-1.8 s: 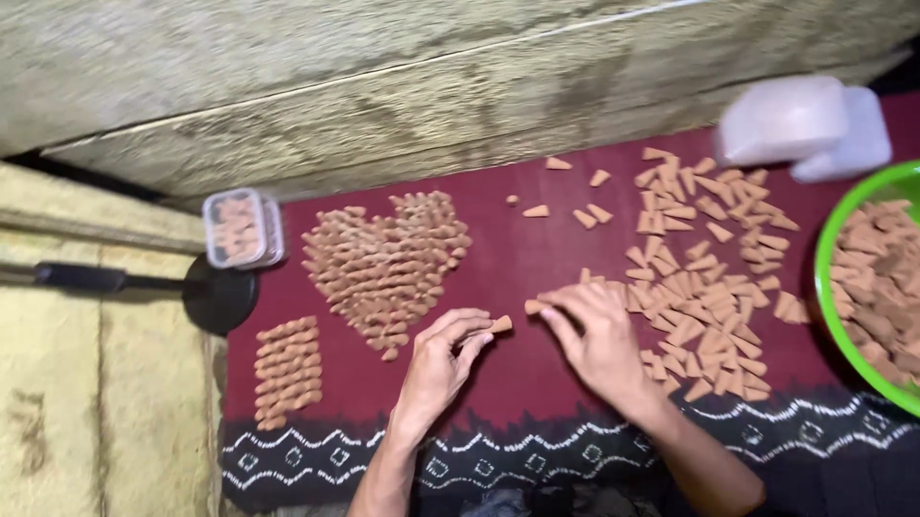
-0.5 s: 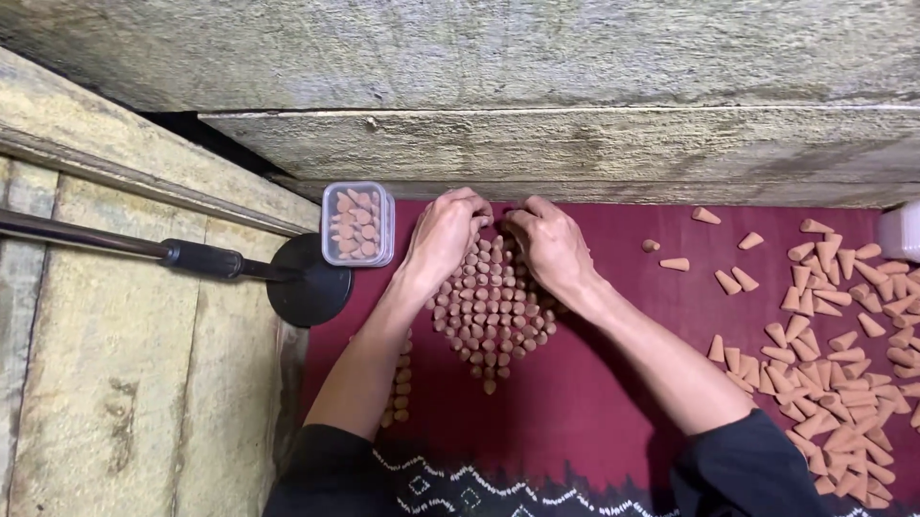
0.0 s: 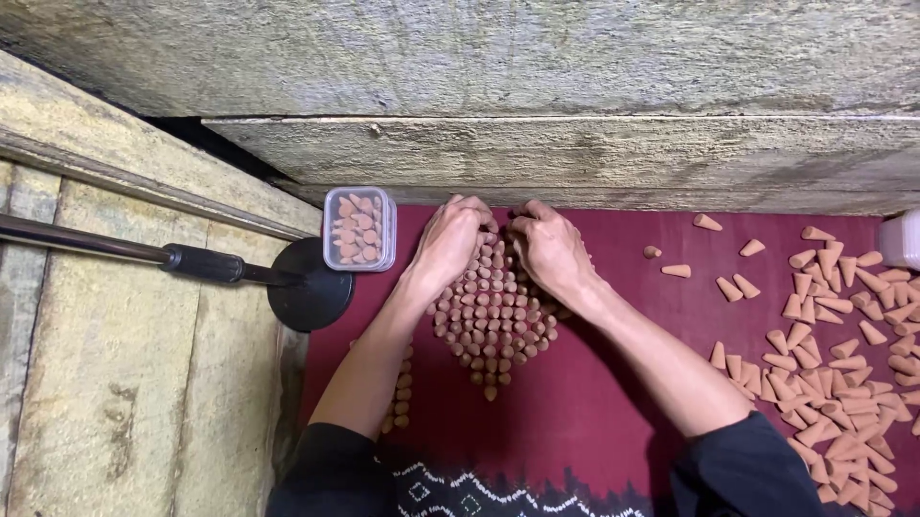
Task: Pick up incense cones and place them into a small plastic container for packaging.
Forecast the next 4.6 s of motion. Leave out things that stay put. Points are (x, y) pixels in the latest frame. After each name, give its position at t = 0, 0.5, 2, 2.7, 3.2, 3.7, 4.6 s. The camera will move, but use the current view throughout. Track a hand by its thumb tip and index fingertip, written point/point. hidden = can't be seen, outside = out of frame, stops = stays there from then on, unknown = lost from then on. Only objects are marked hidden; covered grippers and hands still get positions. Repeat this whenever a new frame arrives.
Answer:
left hand: (488, 237)/(490, 233) (480, 240)/(482, 235) (485, 239)/(492, 232) (708, 482)/(717, 474) (727, 484)/(743, 461) (725, 478)/(735, 461) (760, 419)/(764, 403)
right hand: (514, 244)/(511, 238) (517, 245)/(512, 241) (554, 273)/(551, 261) (726, 494)/(724, 489) (750, 491)/(753, 477) (743, 484)/(749, 469) (780, 424)/(792, 413)

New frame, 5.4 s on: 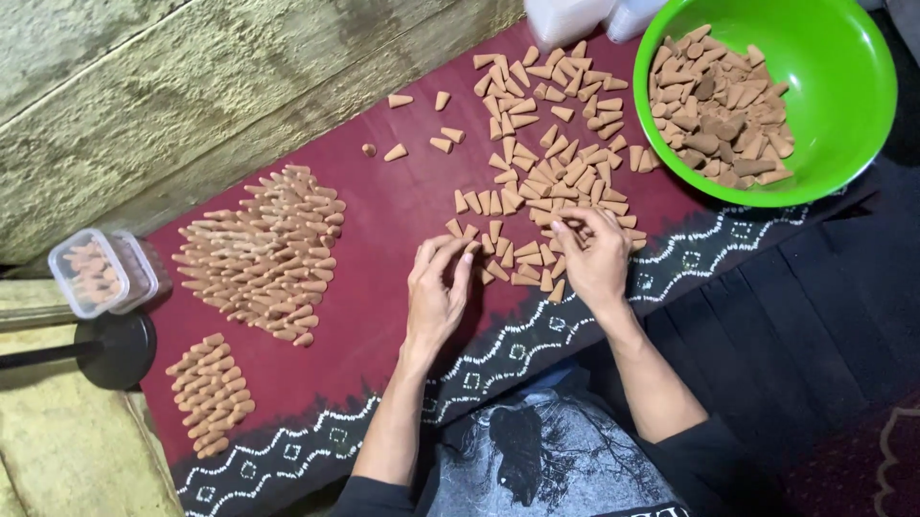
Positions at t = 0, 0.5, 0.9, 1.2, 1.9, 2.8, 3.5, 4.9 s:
terracotta incense cone: (471, 247) (481, 293) (497, 291) hidden hidden (491, 246) (486, 246) (207, 250)
left hand: (468, 254)/(472, 239) (485, 299)/(482, 284) (504, 298)/(502, 282) (514, 257)/(512, 237) (519, 287)/(524, 267) (496, 251)/(488, 240) (496, 249)/(487, 239) (213, 247)/(203, 240)
right hand: (555, 224)/(560, 215) (577, 258)/(585, 252) (571, 264)/(579, 257) (574, 235)/(580, 227) (569, 264)/(575, 254) (602, 201)/(608, 193) (566, 168)/(585, 151) (288, 199)/(279, 187)

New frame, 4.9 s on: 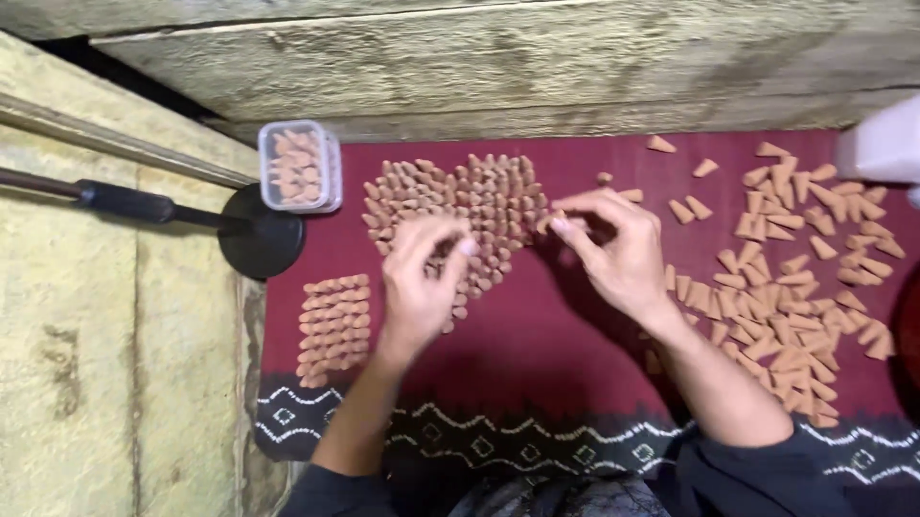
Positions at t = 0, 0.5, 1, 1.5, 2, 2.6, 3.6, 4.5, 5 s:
terracotta incense cone: (463, 240) (448, 188) (436, 150) hidden hidden hidden hidden hidden hidden
terracotta incense cone: (548, 223) (464, 144) (453, 153) hidden hidden hidden hidden hidden hidden
left hand: (469, 239)/(466, 228) (396, 164)/(398, 153) (434, 159)/(439, 145) (432, 168)/(436, 160) (426, 174)/(436, 166) (424, 169)/(438, 158) (422, 171)/(438, 170) (426, 170)/(434, 174) (429, 185)/(437, 171)
right hand: (553, 222)/(554, 208) (459, 145)/(458, 134) (453, 154)/(454, 150) (472, 171)/(470, 165) (476, 173)/(474, 169) (479, 171)/(478, 168) (467, 190)/(465, 177) (452, 175)/(459, 170) (463, 162)/(468, 159)

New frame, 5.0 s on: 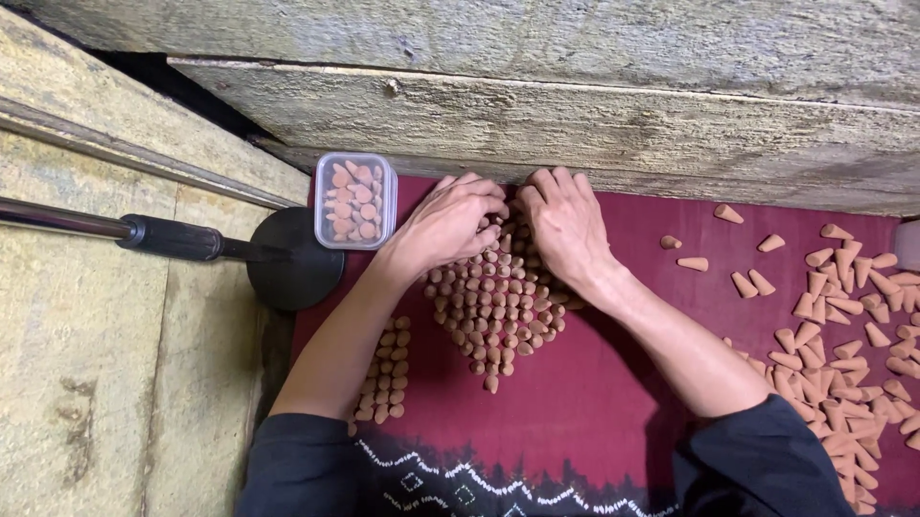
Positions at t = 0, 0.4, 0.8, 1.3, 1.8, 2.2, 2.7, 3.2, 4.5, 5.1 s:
left hand: (494, 231)/(501, 215) (493, 224)/(498, 220) (495, 225)/(488, 225) (495, 214)/(492, 215) (484, 210)/(494, 207) (481, 213)/(484, 211) (477, 215)/(483, 213) (477, 215)/(482, 215) (491, 214)/(490, 216) (490, 211)/(492, 214)
right hand: (528, 208)/(532, 206) (521, 214)/(528, 211) (522, 214)/(527, 210) (519, 215)/(523, 212) (530, 216)/(533, 211) (530, 213)/(531, 209) (535, 210)/(535, 207) (535, 215)/(534, 210) (515, 224)/(527, 220) (524, 226)/(530, 224)

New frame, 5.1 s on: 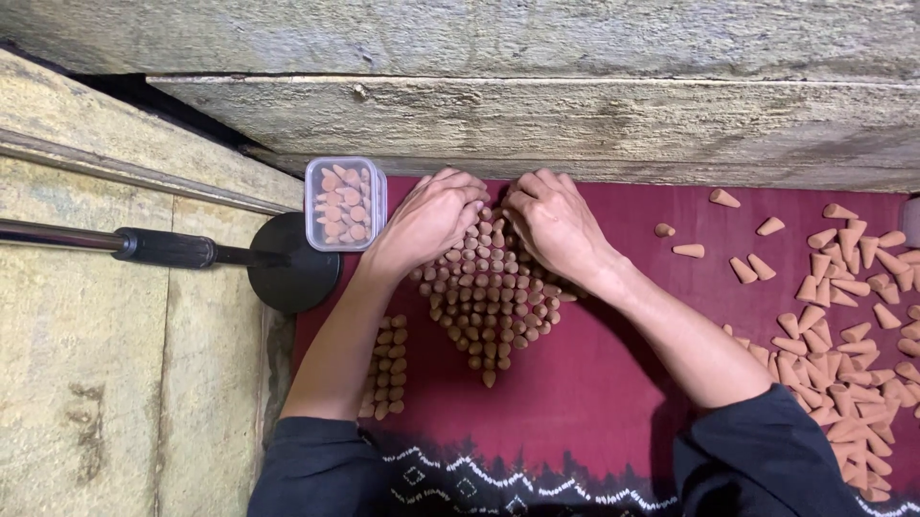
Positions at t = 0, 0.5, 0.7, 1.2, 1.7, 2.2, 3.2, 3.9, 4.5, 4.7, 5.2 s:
terracotta incense cone: hidden hidden hidden hidden hidden hidden (838, 322) (820, 332) (514, 204) (491, 187) hidden
terracotta incense cone: hidden hidden hidden hidden hidden hidden hidden (742, 319) (471, 193) (472, 185) (479, 188)
left hand: (477, 206)/(481, 210) (476, 248)/(486, 227) (577, 367)/(566, 362) (706, 477)/(717, 445) (714, 455)/(721, 427) (785, 354)/(815, 350) (783, 320)/(799, 321) (745, 329)/(746, 317) (469, 198)/(476, 188) (466, 190)/(476, 185) (476, 198)/(482, 198)
right hand: (514, 220)/(520, 218) (603, 304)/(598, 295) (657, 377)/(653, 364) (729, 456)/(768, 435) (740, 451)/(759, 434) (815, 360)/(821, 354) (835, 339)/(845, 334) (837, 340)/(840, 324) (525, 206)/(521, 200) (506, 194)/(505, 193) (504, 199)/(505, 201)

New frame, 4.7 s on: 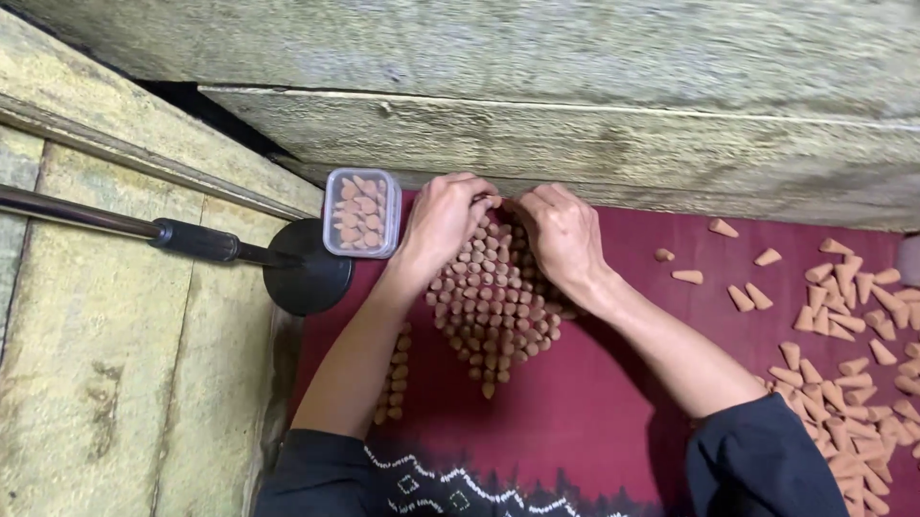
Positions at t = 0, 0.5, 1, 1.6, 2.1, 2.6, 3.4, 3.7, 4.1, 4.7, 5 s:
left hand: (485, 206)/(494, 201) (493, 215)/(498, 215) (487, 218)/(493, 216) (488, 218)/(489, 222) (491, 219)/(496, 223) (492, 218)/(494, 216) (477, 222)/(490, 223) (470, 223)/(477, 215) (467, 222)/(474, 217) (468, 223)/(475, 217) (473, 226)/(476, 216)
right hand: (523, 211)/(521, 210) (519, 217)/(521, 219) (519, 222)/(522, 222) (523, 223)/(521, 224) (522, 222)/(520, 220) (513, 227)/(512, 221) (508, 225)/(507, 224) stops

